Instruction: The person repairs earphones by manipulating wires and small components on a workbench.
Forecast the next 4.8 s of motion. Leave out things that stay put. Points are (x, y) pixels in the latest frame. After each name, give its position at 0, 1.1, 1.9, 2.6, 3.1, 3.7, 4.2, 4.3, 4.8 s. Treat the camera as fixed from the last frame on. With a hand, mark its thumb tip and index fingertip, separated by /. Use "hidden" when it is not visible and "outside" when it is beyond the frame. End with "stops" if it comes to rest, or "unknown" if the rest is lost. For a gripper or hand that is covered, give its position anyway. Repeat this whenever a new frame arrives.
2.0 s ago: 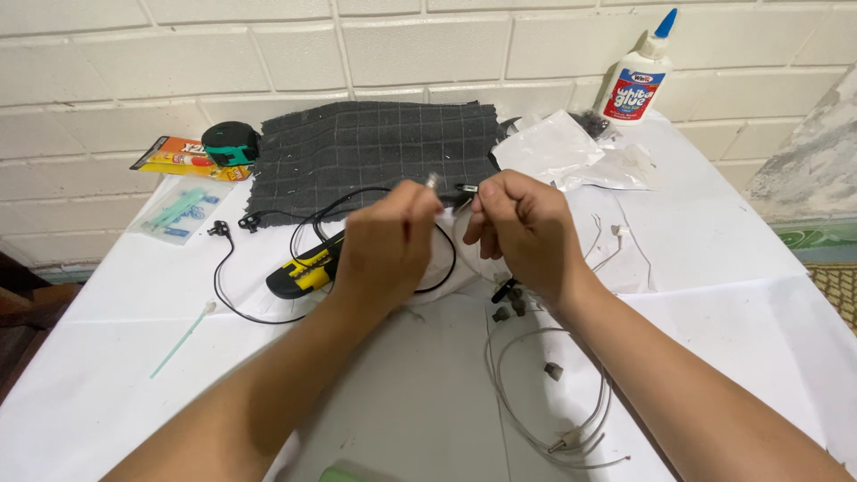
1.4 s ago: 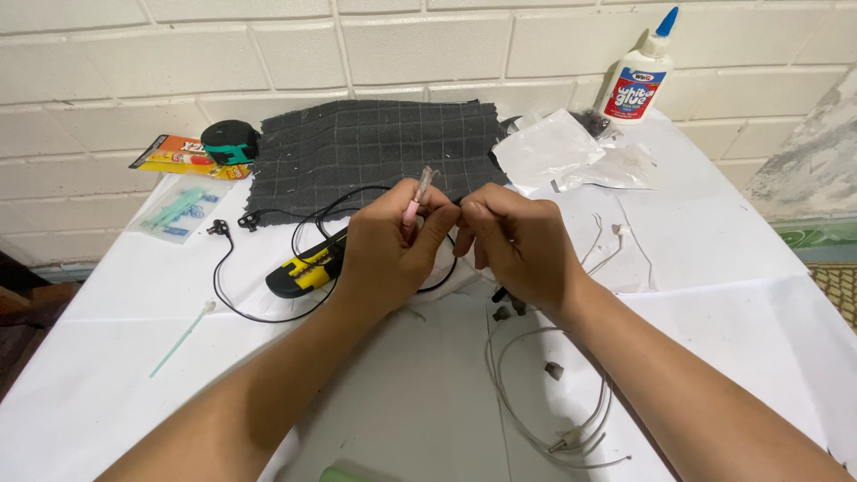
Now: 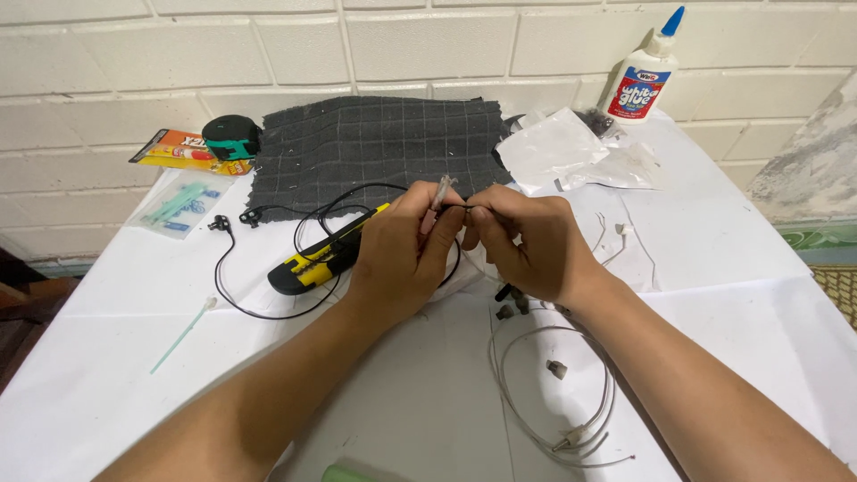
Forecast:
pink-handled small brush: (427, 224) (428, 225) (426, 211) (450, 224) (444, 212) (437, 208) (436, 205) (434, 205) (444, 201)
black earphone remote housing: (465, 206) (464, 209) (480, 179) (458, 195) (462, 185) (466, 190) stops
left hand: (457, 209)/(458, 210) (460, 214)/(457, 215) (434, 193)/(451, 199) (474, 215)/(450, 240) (451, 196)/(449, 252) (452, 191)/(430, 238) (446, 196)/(424, 236) (439, 189)/(433, 241) (440, 212)/(414, 227)
right hand: (479, 206)/(464, 225) (478, 212)/(463, 229) (501, 184)/(481, 203) (479, 196)/(463, 226) (481, 188)/(465, 207) (471, 202)/(472, 207) (473, 208)/(479, 214) stops

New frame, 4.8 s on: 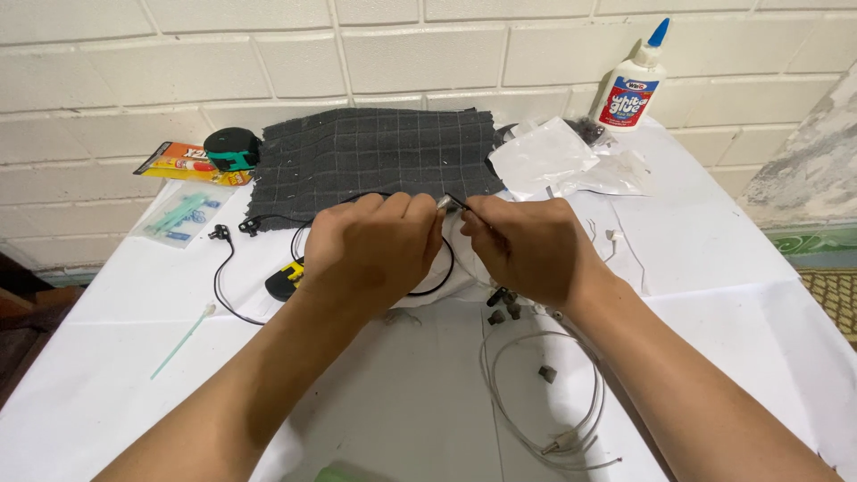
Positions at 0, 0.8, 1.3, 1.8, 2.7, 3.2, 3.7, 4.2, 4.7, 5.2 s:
pink-handled small brush: (437, 208) (399, 233) (404, 232) (408, 234) (421, 240) (420, 242) (421, 244) (441, 217) (447, 220) (450, 215)
left hand: (433, 219)/(407, 234) (461, 214)/(456, 202) (444, 213)/(450, 212) (445, 214)/(449, 212) (455, 216)/(457, 214) (453, 219)/(455, 214) (455, 218)/(456, 214) (446, 224)/(449, 243) (452, 221)/(447, 254) (438, 236)/(422, 243)
right hand: (467, 215)/(467, 223) (467, 220)/(453, 225) (470, 210)/(453, 218) (475, 210)/(457, 220) (472, 222)/(469, 222) (477, 218)/(459, 223) (469, 215)/(464, 248) (476, 201)/(467, 244) (468, 209)/(466, 243) (474, 222)/(494, 242)

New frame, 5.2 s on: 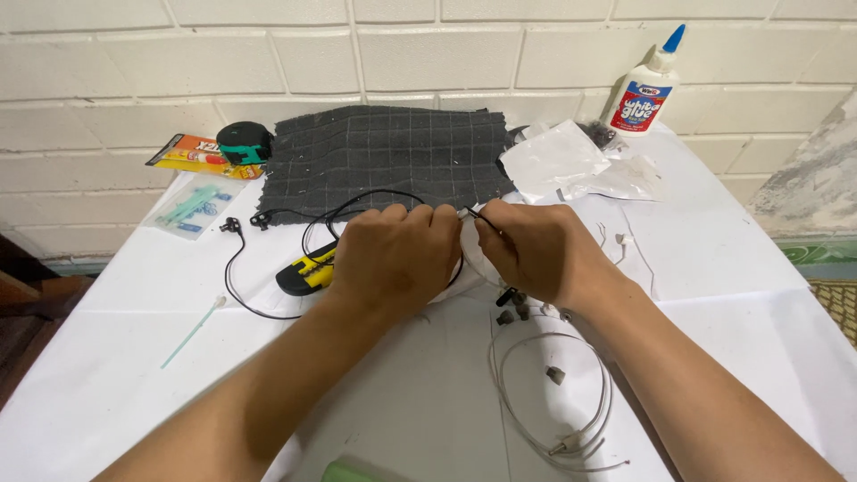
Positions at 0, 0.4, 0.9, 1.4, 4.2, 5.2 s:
pink-handled small brush: (461, 214) (458, 214) (453, 206) (457, 206) (422, 325) (422, 325)
black earphone remote housing: (479, 217) (480, 217) (476, 201) (471, 196) (545, 142) (508, 188)
black earphone remote cover strip: (506, 297) (506, 297) (506, 297) (506, 297) (506, 297) (502, 244)
left hand: (449, 235)/(432, 241) (450, 237)/(428, 242) (451, 221)/(431, 231) (462, 220)/(437, 231) (578, 426)/(629, 434) (489, 235)/(486, 222)
right hand: (485, 222)/(504, 243) (487, 220)/(508, 246) (483, 201)/(480, 239) (478, 200)/(465, 232) (556, 147)/(549, 152) (520, 190)/(509, 194)

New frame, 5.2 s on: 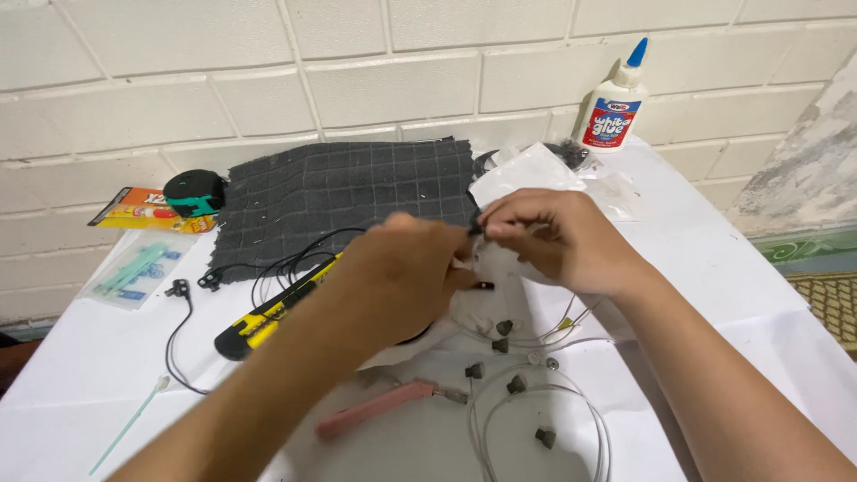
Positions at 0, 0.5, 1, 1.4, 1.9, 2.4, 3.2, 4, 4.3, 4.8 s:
black earphone remote housing: (478, 228) (480, 221) (537, 163) (547, 155) (534, 167) (527, 172) (489, 239) (490, 249) (491, 258) (508, 254)
white earphone cable with gold plug: (529, 328) (522, 341) (522, 341) (522, 341) (525, 345) (515, 344) stops
right hand: (492, 229)/(481, 234) (494, 220)/(488, 221) (540, 173)/(536, 175) (557, 157)/(553, 159) (545, 172)/(542, 173) (538, 173)/(537, 170) (497, 242)/(491, 248) (493, 263)/(488, 234) (495, 266)/(483, 256) (526, 260)/(518, 252)

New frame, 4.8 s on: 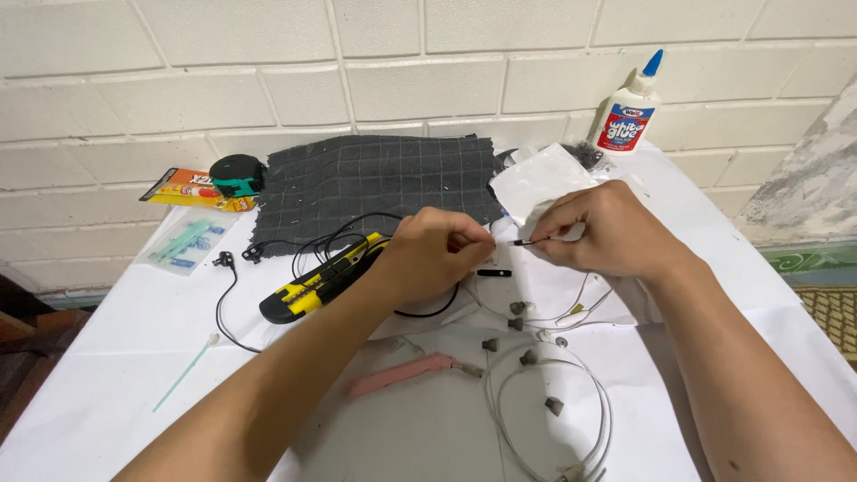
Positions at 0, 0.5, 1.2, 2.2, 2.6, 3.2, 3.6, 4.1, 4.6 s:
pink-handled small brush: (407, 371) (407, 371) (407, 371) (491, 313) (452, 209) (464, 216) (464, 219) (465, 223) (451, 227)
black earphone remote housing: (525, 242) (531, 258) (529, 259) (513, 214) (506, 196) (486, 205) stops
left hand: (486, 247)/(493, 241) (472, 278)/(469, 282) (445, 293)/(430, 298) (509, 284)/(501, 279) (470, 193)/(451, 161) (469, 224)/(477, 179) (472, 231)/(484, 195) (473, 228)/(481, 202) (470, 225)/(476, 217)
right hand: (542, 248)/(534, 240) (546, 268)/(535, 261) (542, 258)/(541, 256) (509, 261)/(507, 254) (512, 209)/(513, 189) (489, 217)/(490, 198) stops

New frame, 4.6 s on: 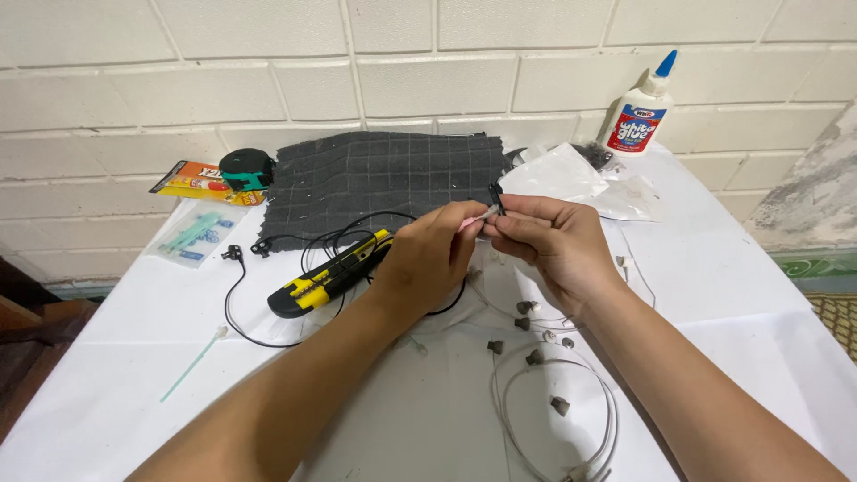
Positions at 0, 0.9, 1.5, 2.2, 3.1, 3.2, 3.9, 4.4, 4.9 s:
pink-handled small brush: (463, 225) (461, 225) (460, 229) (448, 224) (455, 231) (458, 231) (465, 233) (487, 280) (466, 283)
black earphone remote housing: (497, 199) (498, 202) (489, 207) (488, 216) (489, 221) (492, 220) (501, 203) (564, 157) (497, 175)
left hand: (480, 224)/(486, 216) (477, 217)/(479, 218) (481, 222)/(476, 222) (470, 210)/(464, 215) (482, 219)/(473, 229) (484, 223)/(476, 230) (487, 230)/(480, 227) (512, 225)/(484, 201) (457, 172)/(451, 181)
right hand: (499, 221)/(500, 203) (497, 225)/(494, 209) (495, 229)/(489, 215) (494, 232)/(486, 219) (496, 244)/(480, 202) (499, 243)/(485, 202) (503, 228)/(500, 186) (553, 177)/(571, 141) (492, 202)/(500, 154)

